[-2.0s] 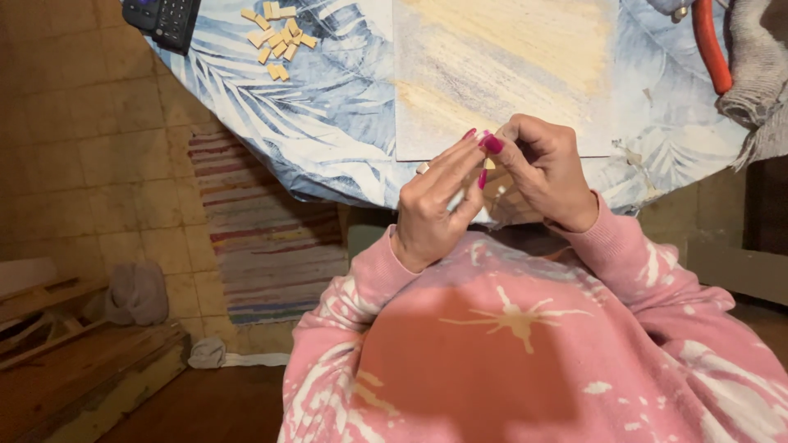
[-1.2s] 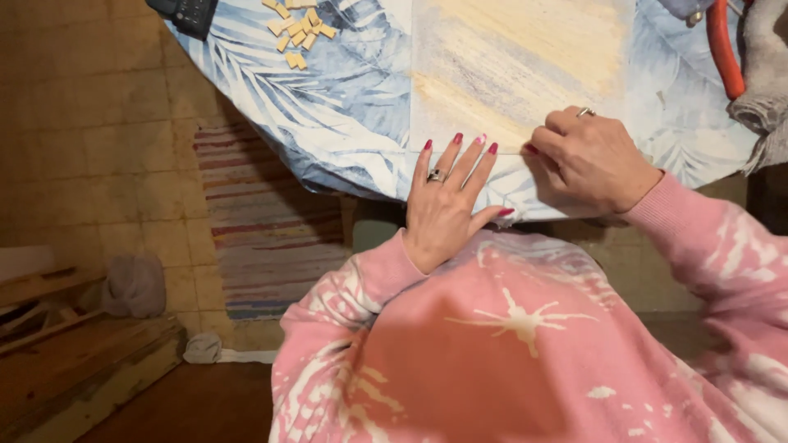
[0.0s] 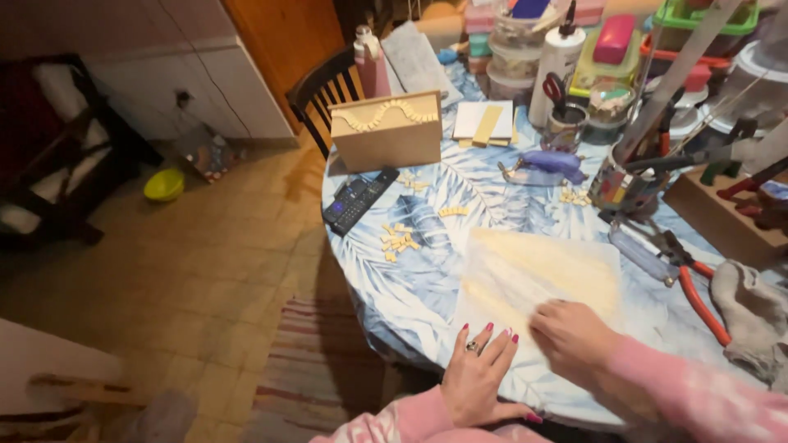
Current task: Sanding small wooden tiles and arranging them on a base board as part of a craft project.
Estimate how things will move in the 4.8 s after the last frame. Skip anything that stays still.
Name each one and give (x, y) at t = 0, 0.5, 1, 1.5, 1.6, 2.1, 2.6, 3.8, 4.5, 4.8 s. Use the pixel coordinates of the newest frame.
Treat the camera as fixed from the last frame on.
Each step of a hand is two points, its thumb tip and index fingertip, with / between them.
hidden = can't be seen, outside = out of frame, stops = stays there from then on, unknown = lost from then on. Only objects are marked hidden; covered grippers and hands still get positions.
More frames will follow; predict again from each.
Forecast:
small wooden tile: hidden hidden hidden hidden hidden hidden hidden (533, 331) (530, 342) (533, 347)
left hand: (531, 418)/(513, 341) (535, 421)/(516, 339) (538, 420)/(517, 344) (544, 429)/(523, 346) (544, 428)/(523, 345) (543, 428)/(522, 348) (546, 432)/(522, 349) (531, 365)/(522, 309) (519, 359)/(523, 327) (522, 359)/(523, 332)
right hand: (532, 334)/(536, 332) (504, 318)/(507, 314) (492, 308)/(494, 301) (506, 323)/(507, 315) (502, 317)/(506, 312) (499, 321)/(501, 313) (510, 328)/(516, 324) (540, 336)/(543, 342) (537, 340)/(540, 349) (545, 344)/(543, 356)

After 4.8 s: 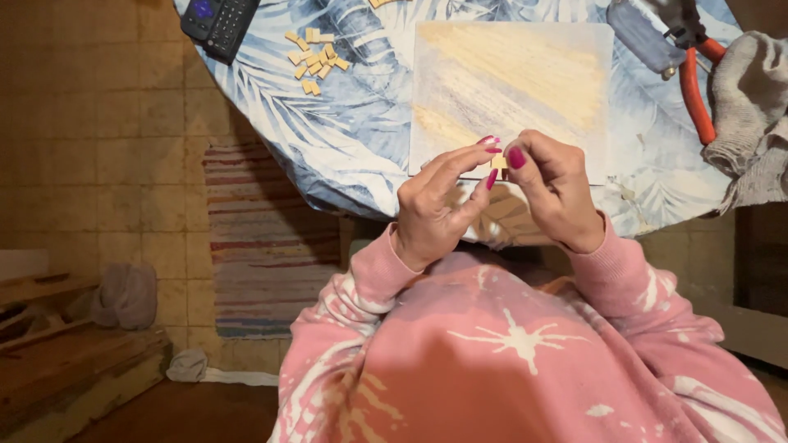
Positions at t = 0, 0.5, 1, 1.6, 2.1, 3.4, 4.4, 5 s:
small wooden tile: (499, 161) hidden hidden hidden hidden hidden (504, 185) (500, 186)
left hand: (484, 180)/(488, 147) (482, 214)/(475, 180) (498, 257)/(478, 190) (499, 259)/(478, 188) (502, 254)/(477, 190) (501, 258)/(476, 195) (481, 218)/(472, 173) (489, 207)/(493, 172)
right hand: (513, 154)/(508, 167) (501, 180)/(500, 179) (464, 157)/(467, 154) (448, 149)/(450, 145) (525, 183)/(526, 184) (496, 183)/(497, 177) (510, 182)/(513, 195) (507, 185)/(505, 195)

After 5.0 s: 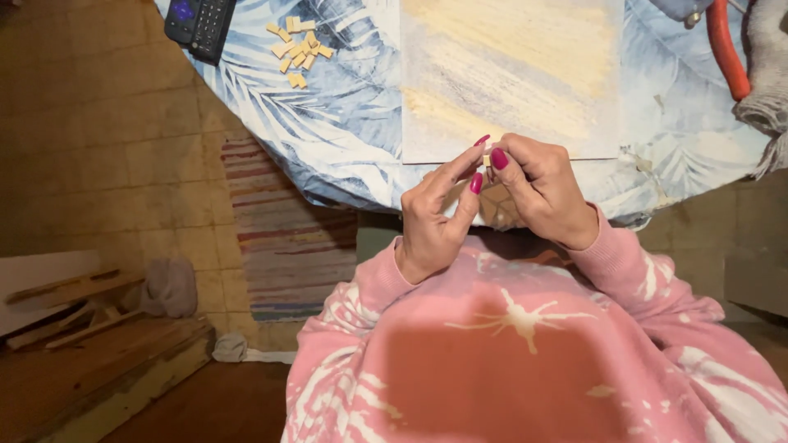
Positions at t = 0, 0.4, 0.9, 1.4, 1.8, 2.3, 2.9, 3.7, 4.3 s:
small wooden tile: (486, 160) hidden hidden hidden (487, 166) (473, 169) (483, 175) (473, 181) (473, 183)
left hand: (474, 185)/(476, 146) (477, 210)/(456, 159) (484, 230)/(458, 164) (484, 232)/(454, 164) (462, 192)/(456, 146) (460, 186)/(467, 154) (463, 197)/(473, 164) (463, 195)/(463, 171) (460, 197)/(455, 178)
right hand: (494, 159)/(494, 168) (463, 127)/(472, 119) (501, 154)/(501, 150) (517, 150)/(523, 149) (496, 161)/(495, 173) (482, 165)/(476, 171) (493, 170)/(493, 172) (485, 179)/(486, 191) (483, 179)/(489, 188)

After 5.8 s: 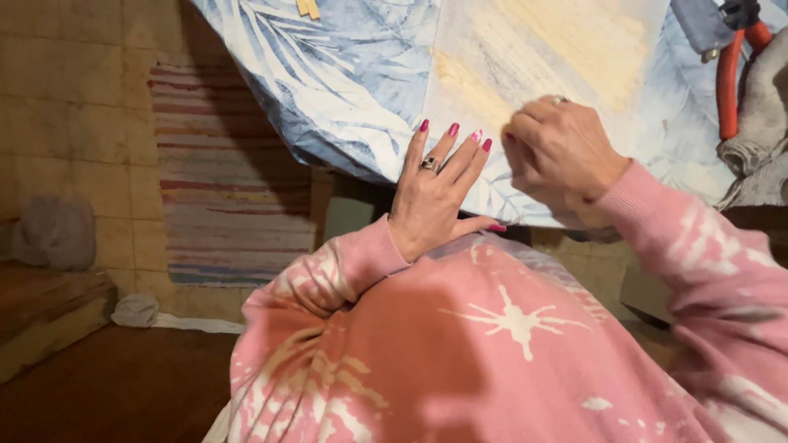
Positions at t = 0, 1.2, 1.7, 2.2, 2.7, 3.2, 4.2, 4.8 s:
small wooden tile: hidden hidden hidden (528, 141) hidden hidden (508, 150) (519, 156)
left hand: (494, 225)/(482, 147) (489, 224)/(477, 147) (490, 227)/(479, 149) (491, 226)/(483, 147) (490, 227)/(478, 150) (491, 221)/(475, 141) (486, 173)/(504, 131) (502, 186)/(517, 139)
right hand: (512, 137)/(511, 135) (475, 110)/(480, 111) (529, 144)/(534, 146) (538, 137)/(537, 160) (488, 125)/(502, 129) (514, 151)/(521, 151) (533, 171)/(506, 156) (507, 158)/(498, 162)

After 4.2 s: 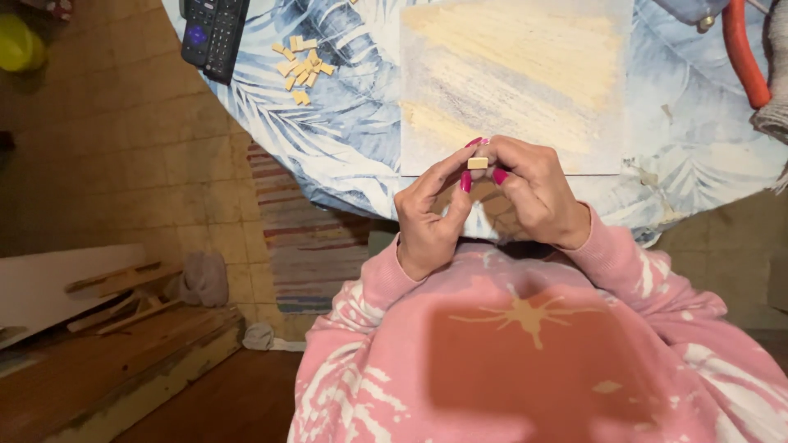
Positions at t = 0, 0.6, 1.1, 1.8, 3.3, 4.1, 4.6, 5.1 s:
small wooden tile: (478, 162) (491, 166) (480, 175) (482, 186) hidden (510, 187) (509, 188) hidden
left hand: (463, 187)/(467, 148) (479, 197)/(477, 153) (482, 187)/(476, 155) (481, 200)/(484, 161) (491, 251)/(472, 181) (499, 208)/(508, 165) (497, 209)/(507, 165) (493, 229)/(471, 175)
right hand: (505, 178)/(481, 168) (481, 170)/(479, 174) (493, 168)/(470, 168) (502, 176)/(483, 186) (499, 156)/(507, 152) (523, 189)/(517, 192) (523, 193)/(514, 192) (505, 169)/(520, 167)

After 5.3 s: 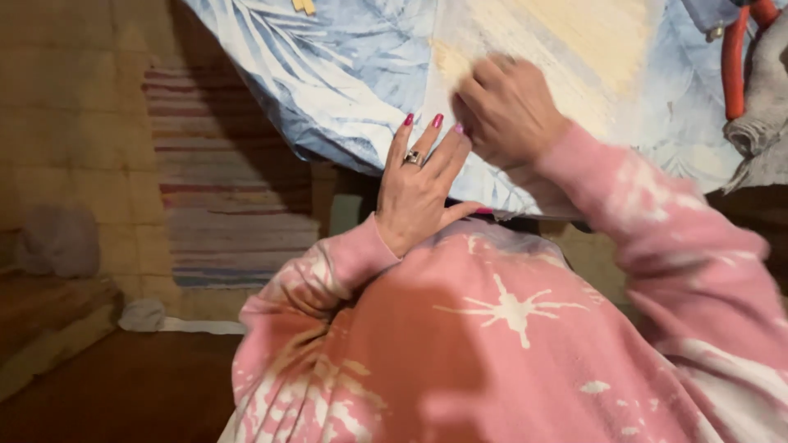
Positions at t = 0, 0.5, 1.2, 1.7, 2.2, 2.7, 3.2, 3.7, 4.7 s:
small wooden tile: hidden hidden (505, 149) (504, 151) (506, 145) (471, 30) outside outside outside
left hand: (478, 207)/(464, 137) (480, 213)/(471, 137) (491, 172)/(513, 124) (490, 177)/(510, 126) (494, 173)/(514, 124) (446, 124)/(465, 78) (439, 127)/(452, 84) (444, 130)/(457, 87) (455, 126)/(457, 98)
right hand: (461, 108)/(473, 103) (463, 98)/(475, 93) (511, 151)/(496, 143) (527, 173)/(510, 159) (512, 163)/(505, 153) outside outside outside outside

